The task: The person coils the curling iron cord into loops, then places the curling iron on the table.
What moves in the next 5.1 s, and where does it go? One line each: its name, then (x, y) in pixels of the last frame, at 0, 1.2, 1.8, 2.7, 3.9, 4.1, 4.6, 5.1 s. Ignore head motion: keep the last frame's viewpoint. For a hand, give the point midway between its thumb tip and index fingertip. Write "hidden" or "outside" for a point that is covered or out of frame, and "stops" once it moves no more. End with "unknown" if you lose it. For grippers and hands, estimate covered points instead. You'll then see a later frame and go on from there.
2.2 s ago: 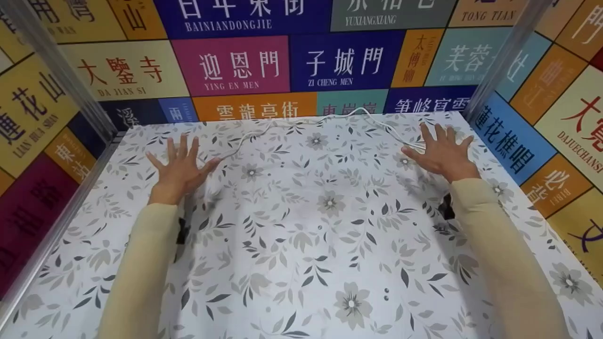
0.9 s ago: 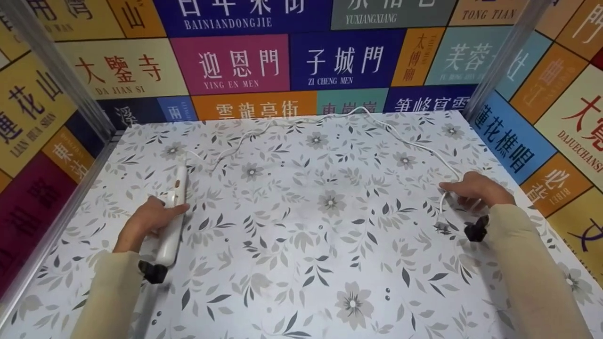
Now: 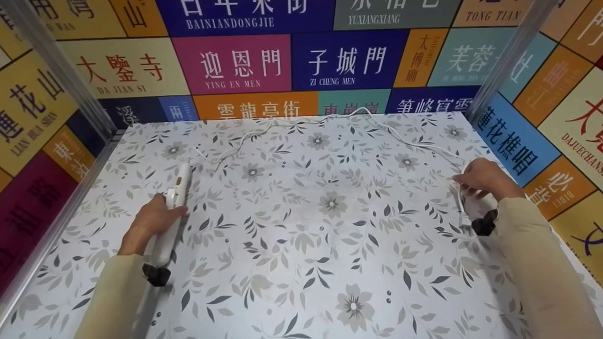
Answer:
white curling iron with cord: (175, 201) (199, 192) (221, 177) (262, 165) (283, 190) (286, 199) (291, 202) (284, 193)
left hand: (184, 201) (210, 191) (229, 175) (263, 169) (281, 191) (284, 198) (288, 201) (280, 193)
right hand: (461, 178) (459, 171) (450, 166) (342, 157) (338, 174) (336, 175) (337, 175) (333, 178)

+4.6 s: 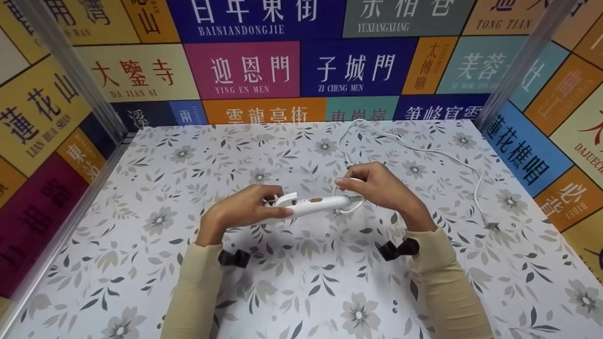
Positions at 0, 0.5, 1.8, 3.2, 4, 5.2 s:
white curling iron with cord: (298, 208) (291, 199) (281, 175) (286, 185) (300, 207) (288, 188)
left hand: (295, 207) (287, 199) (279, 174) (283, 183) (295, 204) (285, 185)
right hand: (345, 182) (340, 185) (332, 188) (335, 207) (346, 178) (335, 179)

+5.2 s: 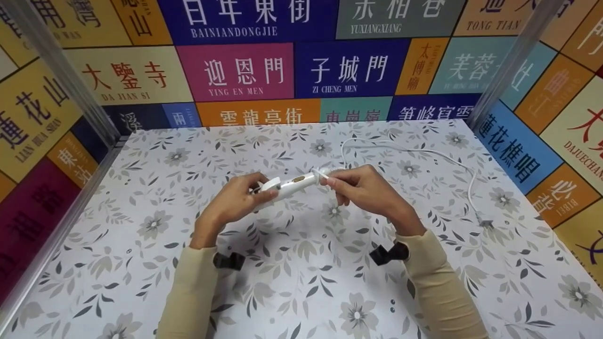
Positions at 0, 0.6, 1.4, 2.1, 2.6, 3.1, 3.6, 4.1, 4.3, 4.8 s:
white curling iron with cord: (284, 189) (278, 180) (282, 185) (291, 203) (293, 206) (289, 198) (284, 189) (281, 187) (283, 187) (286, 195)
left hand: (280, 187) (275, 181) (279, 184) (284, 202) (287, 204) (284, 197) (279, 187) (277, 185) (278, 187) (282, 193)
right hand: (331, 180) (323, 188) (324, 196) (334, 178) (334, 176) (331, 178) (323, 183) (321, 198) (324, 200) (326, 200)

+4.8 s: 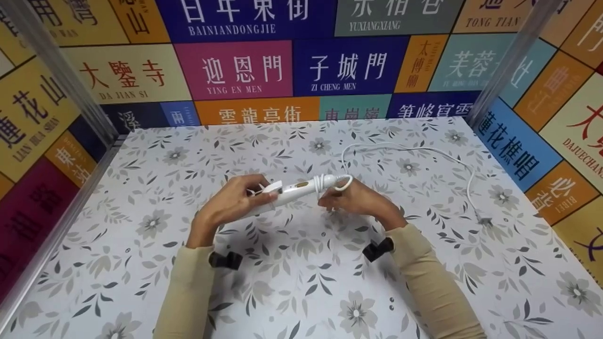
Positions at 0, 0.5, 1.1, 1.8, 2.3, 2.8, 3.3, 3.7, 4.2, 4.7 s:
white curling iron with cord: (285, 194) (292, 205) (295, 210) (294, 199) (290, 190) (287, 179) (287, 181) (292, 191) (297, 203) (301, 212)
left hand: (281, 192) (286, 203) (291, 206) (291, 197) (289, 189) (285, 177) (285, 178) (289, 189) (296, 203) (296, 214)
right hand: (325, 198) (338, 195) (331, 186) (329, 181) (328, 178) (321, 186) (326, 190) (337, 186) (333, 180) (337, 190)

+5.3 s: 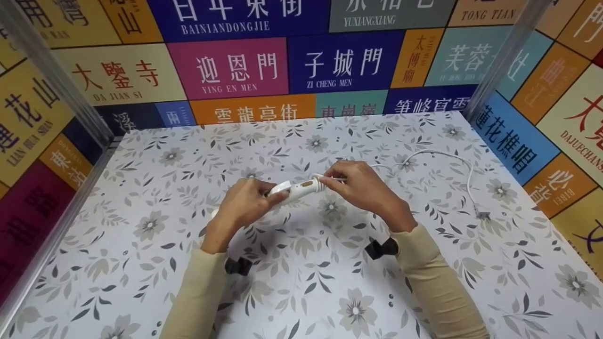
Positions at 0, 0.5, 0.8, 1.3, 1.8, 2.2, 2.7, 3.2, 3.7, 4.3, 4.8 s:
white curling iron with cord: (294, 191) (286, 180) (281, 174) (277, 167) (282, 172) (289, 182) (296, 194) (298, 203) (297, 195) (290, 184) (284, 177)
left hand: (290, 193) (282, 180) (278, 174) (278, 169) (283, 171) (288, 179) (295, 190) (296, 198) (294, 193) (286, 183) (283, 173)
right hand: (327, 178) (320, 176) (317, 177) (322, 178) (325, 173) (331, 170) (335, 168) (333, 174) (327, 172) (324, 173) (321, 178)

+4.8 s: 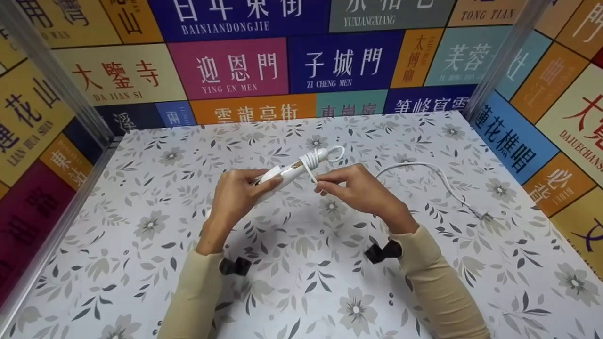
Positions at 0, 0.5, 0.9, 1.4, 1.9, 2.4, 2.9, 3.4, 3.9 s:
white curling iron with cord: (285, 176) (284, 172) (290, 182) (300, 198) (307, 209) (307, 208) (303, 199) (298, 185) (289, 175)
left hand: (283, 172) (284, 170) (291, 177) (301, 193) (307, 203) (307, 203) (303, 197) (297, 184) (290, 175)
right hand: (321, 178) (324, 185) (328, 182) (337, 179) (335, 185) (332, 185) (327, 180) (326, 173) (324, 175)

